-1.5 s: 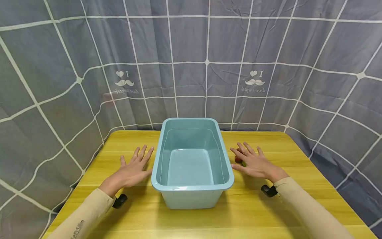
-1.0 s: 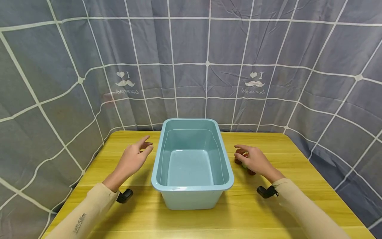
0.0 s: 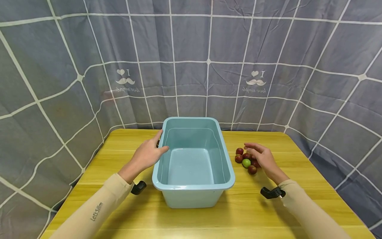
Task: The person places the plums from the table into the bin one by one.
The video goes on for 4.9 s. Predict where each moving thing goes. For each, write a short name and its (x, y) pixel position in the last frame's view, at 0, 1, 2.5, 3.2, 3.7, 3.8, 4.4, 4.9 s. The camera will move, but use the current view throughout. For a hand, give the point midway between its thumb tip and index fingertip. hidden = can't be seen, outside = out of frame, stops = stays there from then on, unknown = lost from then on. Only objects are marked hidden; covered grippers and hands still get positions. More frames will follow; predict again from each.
dark red plum: hidden (263, 163) (263, 163) (263, 162) (263, 162) (263, 162) (263, 159) (261, 154)
right hand: (245, 146) (266, 151) (261, 159) (260, 161) (260, 161) (260, 160) (262, 158) (261, 152)

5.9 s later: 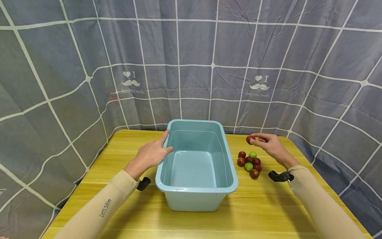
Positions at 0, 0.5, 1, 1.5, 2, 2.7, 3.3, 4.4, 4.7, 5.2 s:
dark red plum: (250, 139) (242, 131) (232, 125) (220, 122) (210, 123) (197, 127) (191, 133) (202, 152) stops
right hand: (249, 139) (240, 131) (230, 125) (217, 122) (207, 123) (193, 129) (186, 134) (191, 136) (197, 135) (210, 136)

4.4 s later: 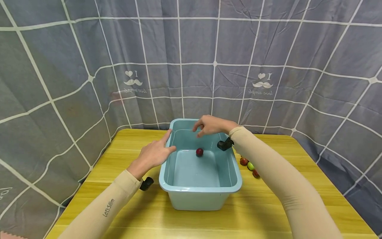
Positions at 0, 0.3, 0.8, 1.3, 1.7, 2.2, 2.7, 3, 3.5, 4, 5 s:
right hand: (193, 135) (199, 134) (212, 135) (227, 135) (238, 137) (247, 142) (254, 149) (257, 152) (261, 157) (262, 160) (260, 158)

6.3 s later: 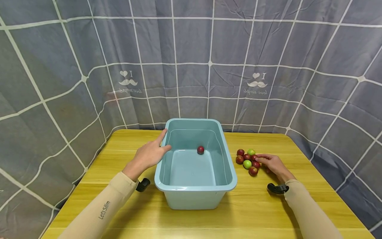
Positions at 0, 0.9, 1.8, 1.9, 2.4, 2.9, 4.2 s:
dark red plum: (255, 159) (256, 158) (255, 152) (255, 150) (251, 144) (245, 137) (226, 126)
right hand: (254, 157) (256, 157) (256, 151) (255, 150) (251, 144) (245, 137) (226, 126)

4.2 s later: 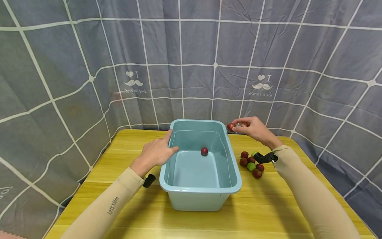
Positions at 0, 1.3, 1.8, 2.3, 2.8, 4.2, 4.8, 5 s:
dark red plum: (231, 127) (205, 130) (198, 134) (192, 157) stops
right hand: (231, 127) (203, 130) (196, 134) (194, 134) (204, 133) (237, 143) (248, 153) (250, 156)

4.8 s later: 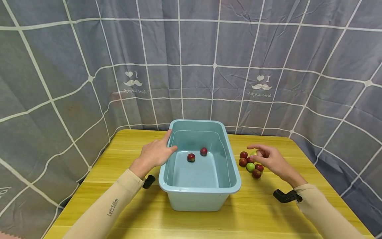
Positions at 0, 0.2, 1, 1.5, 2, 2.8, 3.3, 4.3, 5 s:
right hand: (248, 153) (249, 156) (255, 165) (256, 170) stops

